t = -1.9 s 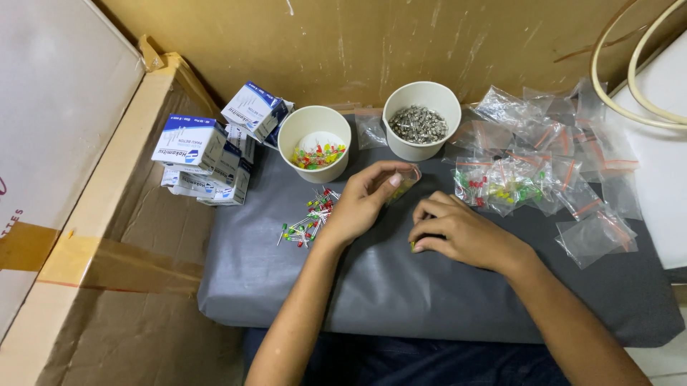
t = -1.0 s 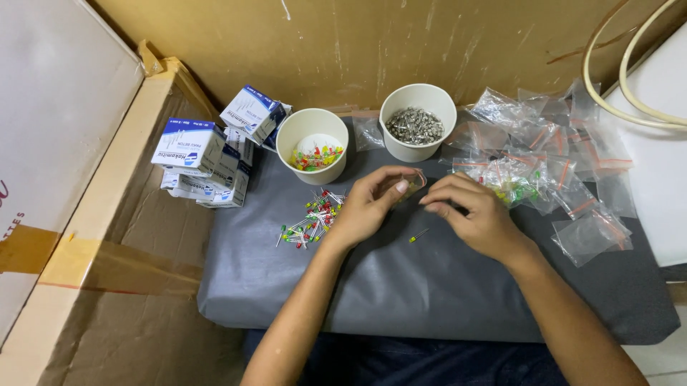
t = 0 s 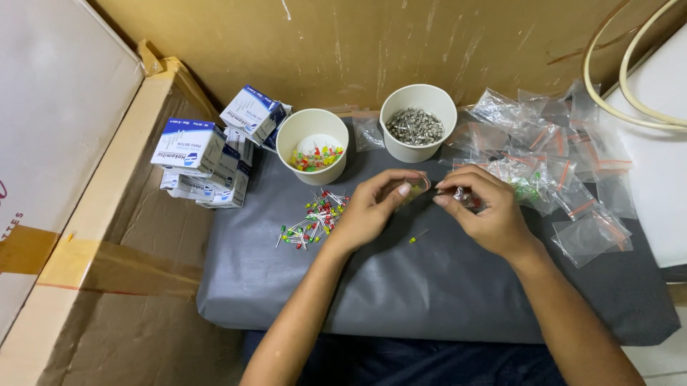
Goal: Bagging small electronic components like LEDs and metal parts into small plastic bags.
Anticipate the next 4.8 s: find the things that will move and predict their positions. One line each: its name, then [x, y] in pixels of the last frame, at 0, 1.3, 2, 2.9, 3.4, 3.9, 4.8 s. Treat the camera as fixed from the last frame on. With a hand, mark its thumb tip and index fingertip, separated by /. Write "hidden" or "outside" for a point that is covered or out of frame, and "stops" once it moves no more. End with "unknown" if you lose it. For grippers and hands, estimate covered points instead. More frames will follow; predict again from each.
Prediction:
small zip bag of yellow LEDs: [414, 188] [420, 199] [419, 200] [422, 204] stops
yellow LED: [414, 239] [452, 188] hidden hidden hidden hidden hidden
left hand: [409, 187]/[420, 172] [418, 197]/[425, 178] [414, 191]/[427, 175] [424, 201]/[426, 198] [423, 198]/[424, 171] [423, 198]/[418, 165] [421, 195]/[419, 166]

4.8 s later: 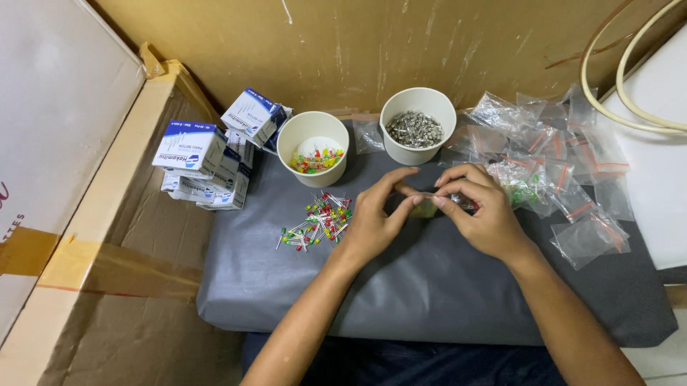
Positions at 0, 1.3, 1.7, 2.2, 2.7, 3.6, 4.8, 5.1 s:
small zip bag of yellow LEDs: [424, 206] [425, 206] [438, 200] [443, 199] [489, 185] [490, 187] [483, 191] [483, 191]
left hand: [420, 198]/[418, 168] [417, 198]/[414, 166] [431, 208]/[424, 174] [433, 206]/[431, 187] [477, 191]/[474, 171] [476, 196]/[486, 180] [447, 186]/[452, 177] [352, 201]/[355, 190]
right hand: [434, 199]/[436, 198] [439, 199]/[440, 196] [455, 192]/[452, 190] [460, 200]/[462, 172] [502, 185]/[506, 169] [507, 187]/[502, 182] [499, 153]/[495, 149] [380, 216]/[372, 201]

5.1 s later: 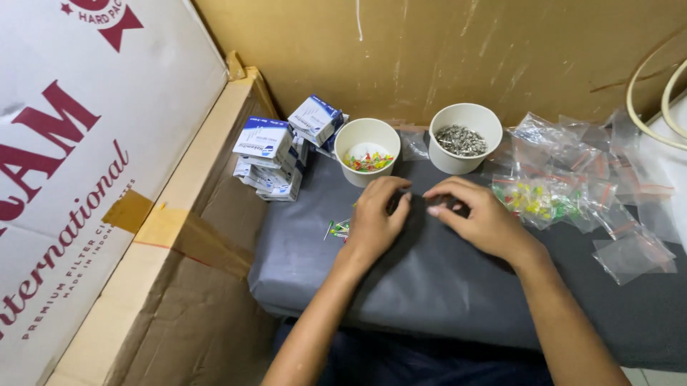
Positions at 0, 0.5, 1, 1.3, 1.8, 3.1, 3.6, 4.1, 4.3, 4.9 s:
left hand: [406, 196]/[411, 186] [369, 215]/[368, 210] [370, 219]/[371, 210] [375, 219]/[375, 211] [370, 217]/[371, 210] [370, 215]/[365, 212] [365, 206]/[363, 205] [365, 216]/[367, 205] [365, 215]/[364, 211] [364, 203]/[362, 205]
right hand: [434, 210]/[427, 196] [384, 226]/[385, 226] [394, 207]/[393, 208] [396, 207]/[397, 206] [396, 211]/[391, 207] [390, 210]/[385, 207] stops

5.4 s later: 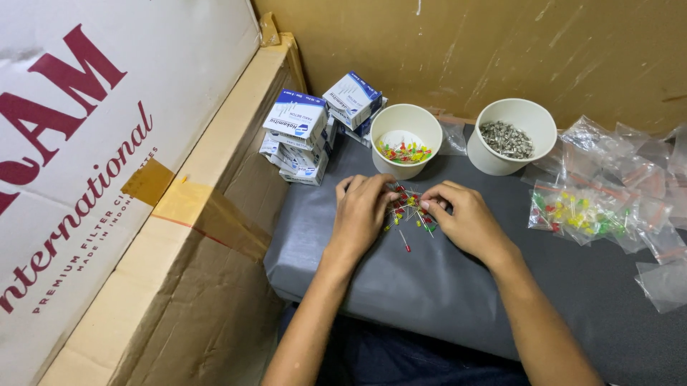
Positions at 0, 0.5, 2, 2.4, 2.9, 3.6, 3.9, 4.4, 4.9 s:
red LED: hidden [440, 195] [508, 233] [505, 244] [491, 227] [498, 223] [501, 222] stops
left hand: [398, 195]/[394, 185] [401, 195]/[410, 190] [473, 247]/[467, 242] [491, 229]/[487, 222] [484, 229]/[486, 229] [490, 236]/[497, 235] [495, 236]/[500, 229] [498, 233]/[506, 225] [500, 231]/[505, 226]
right hand: [426, 205]/[421, 201] [452, 200]/[444, 196] [525, 249]/[519, 243] [516, 251]/[518, 243] [514, 246]/[518, 245] [521, 239]/[530, 243] [522, 240]/[529, 243] [523, 237]/[529, 241] [530, 233]/[528, 240]

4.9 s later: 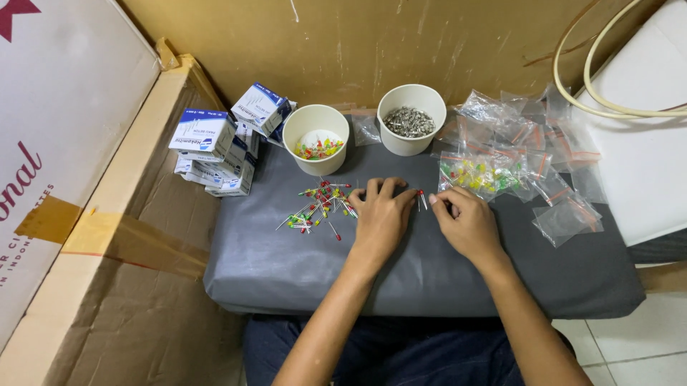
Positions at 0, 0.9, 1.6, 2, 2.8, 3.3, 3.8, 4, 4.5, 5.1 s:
red LED: hidden hidden hidden hidden hidden [312, 188] [398, 190] [421, 192] [425, 194] [427, 193]
left hand: [410, 202]/[414, 197] [350, 195]/[352, 185] [307, 213]/[302, 209] [300, 207]/[297, 208] [294, 199]/[294, 196] [297, 201]/[301, 197] [362, 198]/[365, 199] [387, 204]/[392, 206] [406, 198]/[411, 185] [409, 201]/[410, 196]
right hand: [435, 199]/[435, 205] [386, 191]/[382, 183] [318, 206]/[317, 202] [320, 200]/[322, 200] [327, 190]/[321, 177] [325, 190]/[319, 185] [405, 189]/[404, 183] [431, 190]/[429, 186] [437, 204]/[428, 196] [437, 198]/[430, 194]

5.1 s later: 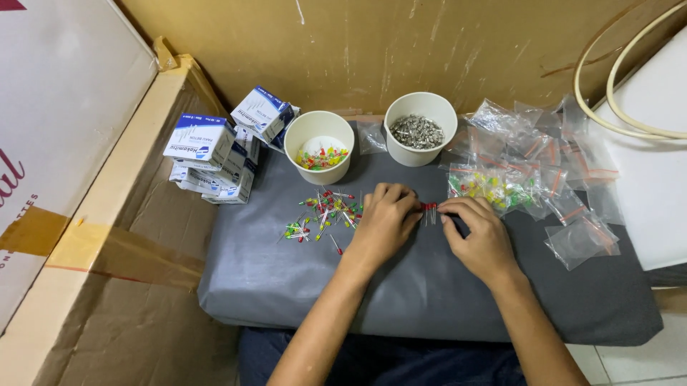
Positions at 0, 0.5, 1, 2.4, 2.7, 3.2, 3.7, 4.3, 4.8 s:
red LED: hidden hidden hidden hidden hidden hidden [399, 196] [448, 198] [444, 205]
left hand: [417, 217]/[418, 212] [420, 205]/[418, 199] [344, 223]/[344, 217] [274, 241]/[275, 236] [277, 239]/[283, 231] [283, 236]/[290, 227] [358, 221]/[366, 214] [412, 206]/[416, 209] [416, 203]/[418, 205]
right hand: [446, 215]/[439, 211] [452, 209]/[446, 207] [391, 223]/[383, 212] [311, 224]/[312, 222] [311, 222]/[309, 220] [316, 219]/[312, 218] [410, 205]/[404, 194] [451, 195]/[444, 190] [445, 203]/[441, 200]

